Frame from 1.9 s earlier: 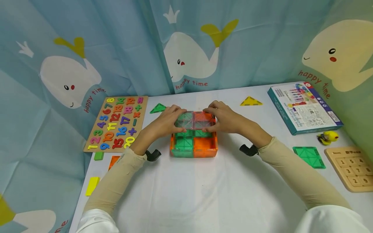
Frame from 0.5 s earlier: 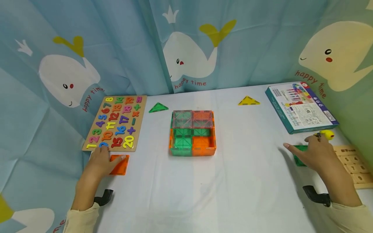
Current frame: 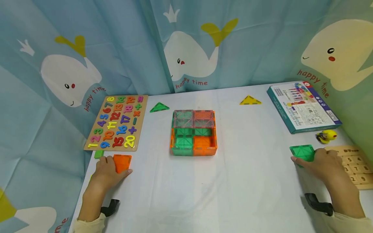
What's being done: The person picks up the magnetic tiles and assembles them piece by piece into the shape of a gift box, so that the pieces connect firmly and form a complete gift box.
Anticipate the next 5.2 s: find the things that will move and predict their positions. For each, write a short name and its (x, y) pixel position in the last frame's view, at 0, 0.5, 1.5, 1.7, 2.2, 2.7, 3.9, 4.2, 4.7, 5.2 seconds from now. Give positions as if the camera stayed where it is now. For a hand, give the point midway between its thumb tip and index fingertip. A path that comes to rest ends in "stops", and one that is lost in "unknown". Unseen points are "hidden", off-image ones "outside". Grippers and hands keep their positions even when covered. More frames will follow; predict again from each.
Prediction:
orange square magnetic tile: (122, 164) (127, 163) (175, 138) (182, 138) stops
green square magnetic tile: (304, 154) (292, 153) (222, 137) (210, 137) (204, 137) stops
green triangular magnetic tile: (160, 107) (160, 107) (160, 107) (160, 107) (160, 107) (160, 107) (161, 107) (160, 109) (153, 110) (176, 119)
yellow triangular magnetic tile: (250, 101) (250, 101) (250, 101) (250, 101) (250, 101) (250, 101) (247, 100) (247, 102) (244, 103) (212, 118)
left hand: (128, 166) (133, 166) (182, 139) (189, 139) (190, 138) (189, 133) (167, 105) (165, 107) (158, 109) (179, 121)
right hand: (314, 156) (302, 154) (230, 138) (219, 138) (212, 139) (224, 124) (257, 100) (259, 101) (253, 102) (225, 118)

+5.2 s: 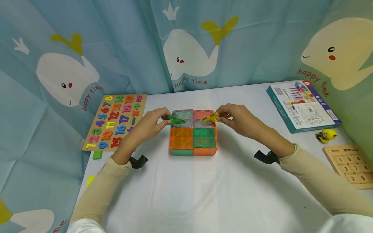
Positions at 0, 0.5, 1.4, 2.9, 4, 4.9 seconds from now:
yellow triangular magnetic tile: (212, 118) (206, 124) (207, 122) stops
left hand: (179, 121) (188, 124) (183, 123) (161, 130) (191, 117) (188, 120)
right hand: (225, 118) (218, 125) (221, 122) (236, 126) (228, 120) (221, 122)

